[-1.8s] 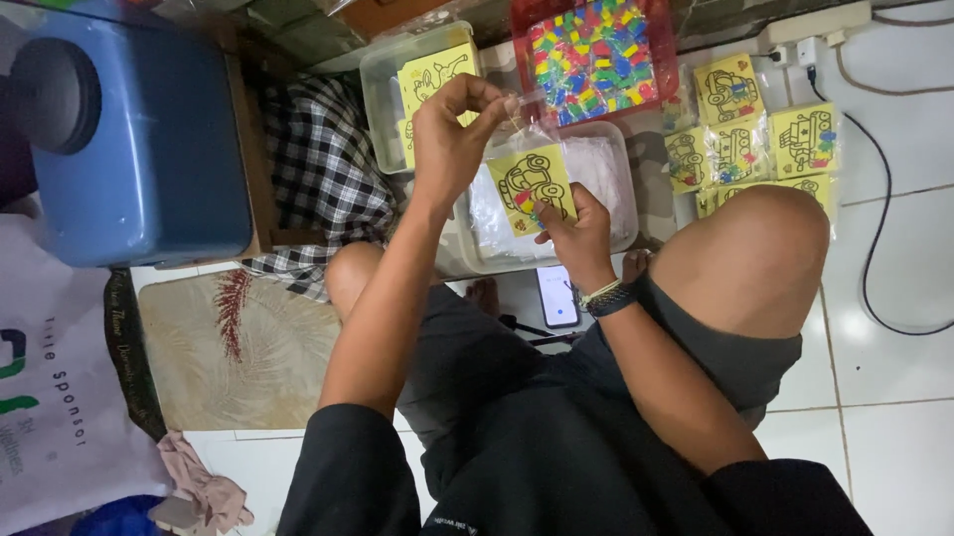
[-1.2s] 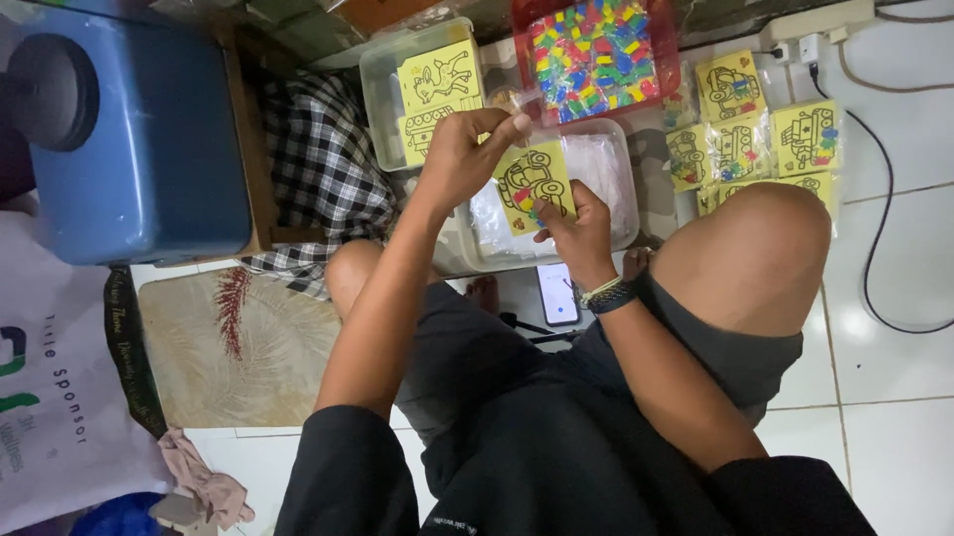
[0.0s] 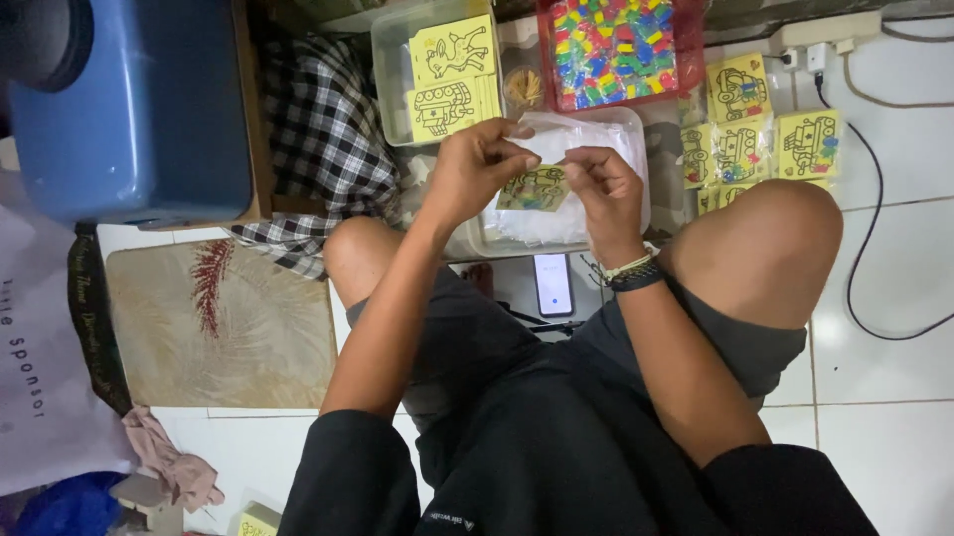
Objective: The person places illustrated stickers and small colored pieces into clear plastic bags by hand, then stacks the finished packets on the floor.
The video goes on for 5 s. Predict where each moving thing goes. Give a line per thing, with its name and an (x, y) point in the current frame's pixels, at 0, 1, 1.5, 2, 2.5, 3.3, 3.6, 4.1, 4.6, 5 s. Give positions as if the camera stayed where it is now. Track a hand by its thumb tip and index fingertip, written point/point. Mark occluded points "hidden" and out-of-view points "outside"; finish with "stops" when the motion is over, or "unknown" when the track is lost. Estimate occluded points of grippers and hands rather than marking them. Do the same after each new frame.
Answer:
bagged yellow car sticker: (534, 185) (527, 201) (520, 198) (516, 195) (514, 203) (523, 180) (536, 164) (614, 110) (849, 105) (756, 128)
left hand: (531, 167)/(529, 135) (513, 175)/(520, 154) (507, 172)/(515, 158) (501, 180)/(503, 165) (501, 172)/(500, 167) (505, 170)/(502, 154) (524, 159)/(502, 167) (625, 103)/(607, 102) (714, 112)/(730, 81) (630, 162)/(647, 124)
right hand: (567, 165)/(570, 158) (555, 183)/(575, 143) (551, 179)/(555, 159) (544, 182)/(548, 175) (546, 179)/(553, 183) (546, 180)/(550, 174) (565, 165)/(568, 161) (680, 131)/(692, 106) (895, 107)/(895, 105) (787, 126)/(792, 126)

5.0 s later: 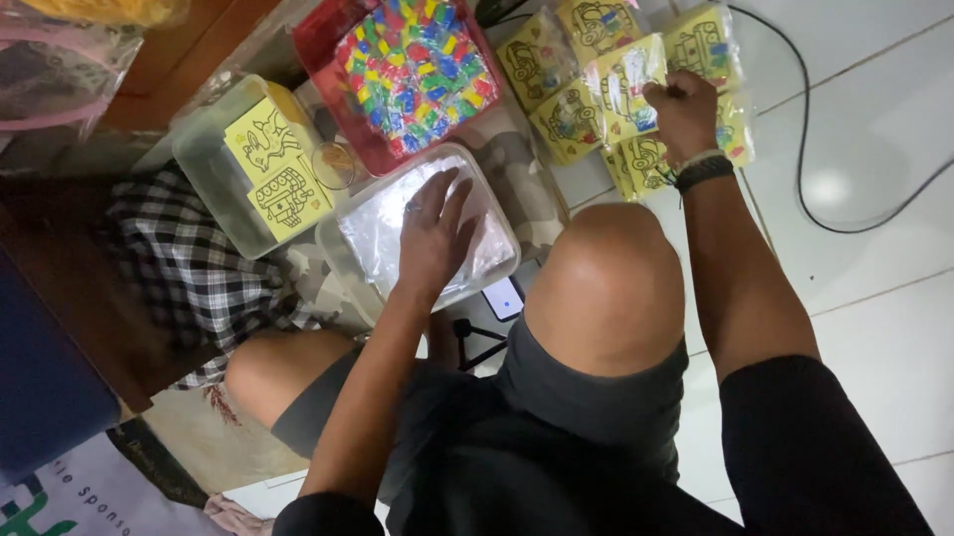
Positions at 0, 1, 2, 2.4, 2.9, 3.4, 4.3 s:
bagged yellow car sticker: (628, 86) (616, 94) (624, 106) stops
clear plastic bag: hidden (413, 235) (341, 327) (341, 330) (378, 302) (367, 286) (381, 255)
left hand: (474, 221)/(468, 183) (466, 226)/(464, 190) (292, 311)/(292, 296) (257, 346)/(293, 266) (329, 279)/(324, 269) (345, 285)/(339, 270) (282, 209)/(257, 188)
right hand: (648, 88)/(656, 82) (588, 52)/(585, 37) (351, 322)/(353, 260) (375, 316)/(375, 313) (405, 262)/(375, 274) (382, 292)/(385, 291) (402, 263)/(401, 259)

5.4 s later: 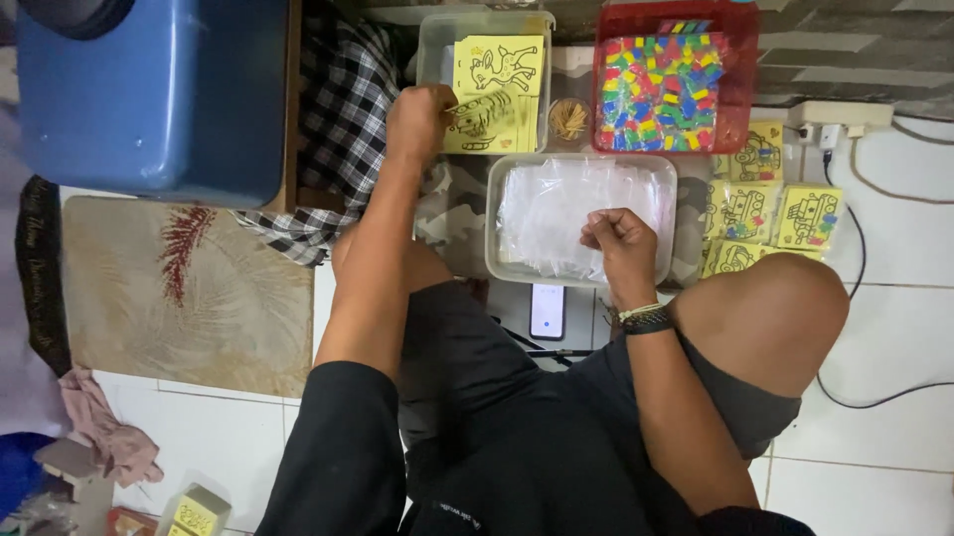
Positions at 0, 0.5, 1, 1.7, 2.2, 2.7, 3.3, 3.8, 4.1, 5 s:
clear plastic bag: (574, 205) (571, 209) (570, 216) (567, 228) (567, 229) (564, 227) (566, 223) (566, 211) (568, 206) (565, 214)
yellow tank sticker: (480, 116) (501, 120) (551, 149) (570, 164) (593, 187) (592, 184) (581, 171) (574, 197) (571, 206) (570, 238)
left hand: (448, 122)/(452, 104) (490, 159)/(493, 135) (521, 183)/(512, 181) (549, 196)/(537, 192) (557, 201)/(552, 202) (554, 202)/(553, 198) (549, 193)/(549, 188) (550, 192)/(544, 210) (544, 172)/(541, 209) (547, 164)/(548, 174)
right hand: (594, 221)/(592, 221) (586, 225)/(582, 224) (582, 227)/(581, 228) (578, 230)/(584, 228) (590, 219)/(589, 226) (582, 225)/(583, 231) (587, 222)/(585, 226) (580, 224)/(581, 228) (577, 228)/(577, 233) (572, 231)/(580, 226)

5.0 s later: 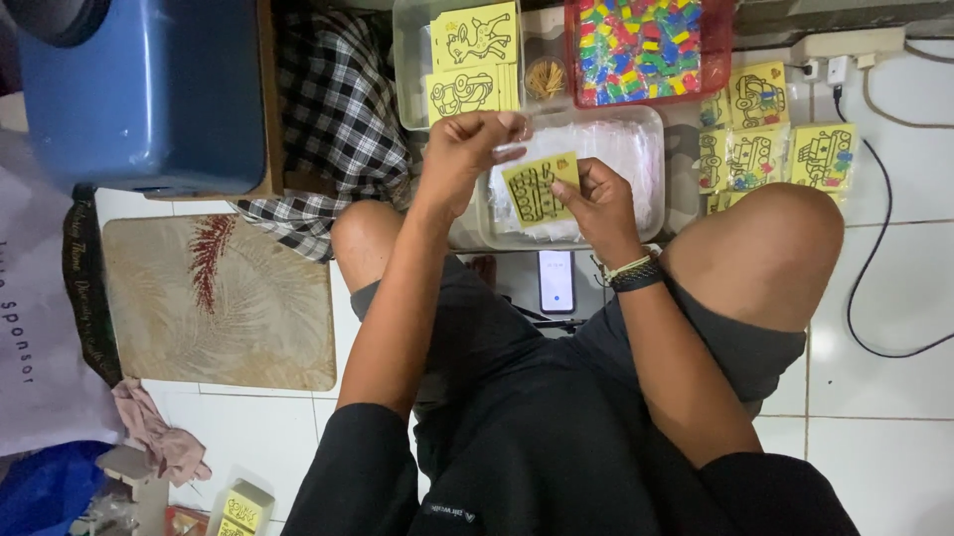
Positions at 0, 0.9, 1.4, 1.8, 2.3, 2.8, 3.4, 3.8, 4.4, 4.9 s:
clear plastic bag: (538, 168) (679, 78) (699, 69) (689, 75) (673, 77) (672, 77) (604, 107) (572, 126) stops
yellow tank sticker: (543, 189) (661, 109) (679, 101) (669, 108) (656, 109) (656, 108) (597, 139) (573, 156) stops
strip of small colored pieces: hidden hidden hidden hidden hidden (628, 3) (550, 21) (568, 44) (565, 61) (551, 39)
left hand: (510, 118)/(515, 129) (608, 42)/(613, 17) (629, 42)/(619, 46) (634, 40)/(634, 31) (630, 56)/(635, 47) (632, 14)/(615, 13) (554, 23)/(542, 10) (569, 49)/(553, 42) (564, 65)/(551, 58) (554, 40)/(543, 31)
right hand: (550, 187)/(558, 181) (668, 135)/(668, 131) (690, 115)/(689, 118) (684, 122)/(679, 125) (668, 127)/(669, 126) (665, 126)/(669, 127) (616, 157)/(619, 152) (597, 170)/(597, 161) stops

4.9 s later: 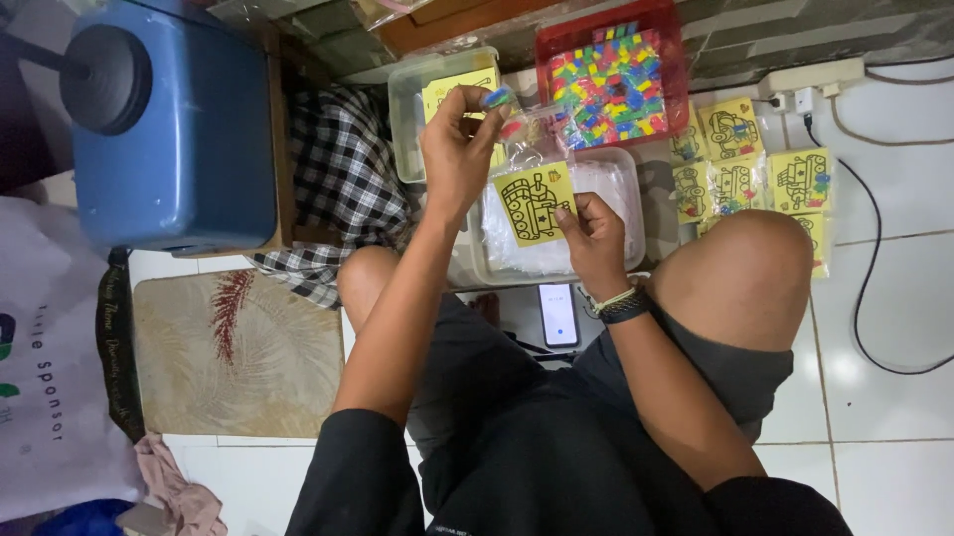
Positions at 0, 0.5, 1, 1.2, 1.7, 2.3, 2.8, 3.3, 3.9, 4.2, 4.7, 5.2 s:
clear plastic bag: (534, 180) (531, 181) (531, 180) (534, 181) (541, 203) (540, 203) (543, 201) (541, 203) (545, 193) (546, 191) (539, 195) (542, 197)
yellow tank sticker: (537, 204) (535, 204) (534, 204) (535, 203) (538, 227) (536, 229) (541, 225) (538, 226) (547, 217) stops
strip of small colored pieces: (502, 112) (511, 124) (514, 135) (528, 142) (536, 153) (528, 154) (532, 176) (530, 172) (546, 174) (548, 176) (539, 180) (551, 185)
left hand: (505, 112)/(495, 106) (514, 130)/(506, 122) (514, 134)/(508, 128) (528, 144)/(516, 142) (538, 155)/(531, 152) (530, 160)/(526, 148) (536, 183)/(527, 179) (530, 180)/(522, 176) (545, 191)/(540, 183) (550, 178)/(543, 191) (540, 184)/(538, 181) (537, 184)/(543, 184)
right hand: (558, 215)/(558, 209) (557, 216)/(557, 209) (557, 217)/(558, 209) (553, 220)/(555, 212) (550, 212)/(560, 219) (551, 216)/(557, 219) (550, 207)/(558, 211) (553, 206)/(559, 212) (570, 195)/(570, 213) (573, 192)/(565, 208) (571, 196)/(559, 214) (572, 194)/(561, 190)

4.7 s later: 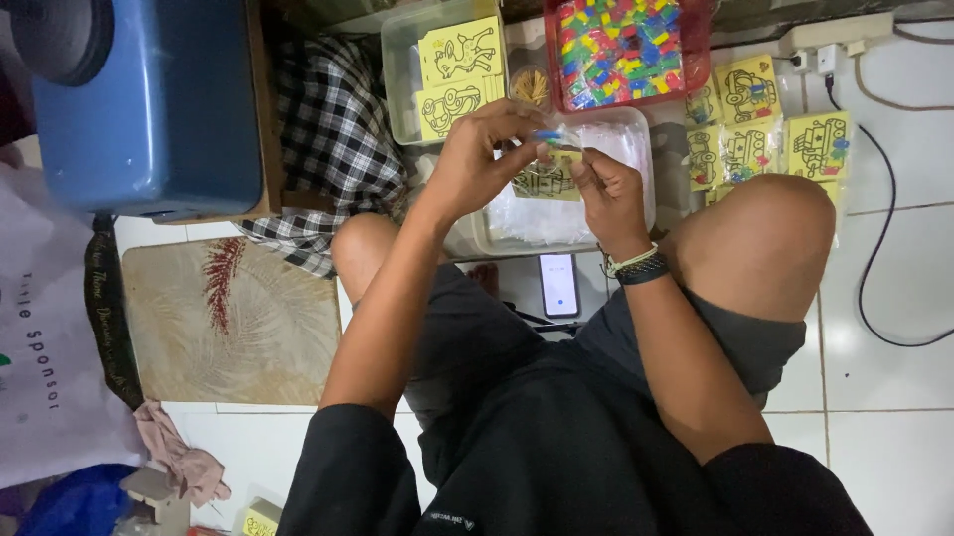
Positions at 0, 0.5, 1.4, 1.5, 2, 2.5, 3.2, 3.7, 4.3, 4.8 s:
clear plastic bag: (546, 161) (548, 163) (563, 165) (562, 164) (571, 122) (633, 100) (623, 101) (620, 110) (615, 101) (612, 104)
yellow tank sticker: (546, 176) (548, 181) (561, 183) (560, 182) (573, 145) (624, 130) (617, 131) (616, 138) (612, 132) (610, 132)
strip of small colored pieces: (547, 143) (559, 150) (560, 184) (560, 186) (573, 177) (613, 164) stops
left hand: (549, 147)/(545, 144) (545, 148)/(551, 148) (562, 155)/(542, 152) (556, 150)/(539, 150) (527, 100)/(537, 84) (522, 78)/(518, 45) (518, 59)/(515, 49) (500, 65)/(511, 52) (539, 59)/(536, 44) (529, 59)/(548, 55)
right hand: (580, 161)/(567, 181) (581, 159)/(569, 155) (596, 149)/(571, 146) (594, 150)/(571, 145) (592, 153)/(585, 161) (642, 141)/(630, 148) (636, 139)/(623, 147) (634, 145)/(622, 147) (631, 139)/(621, 151) (627, 140)/(621, 157)

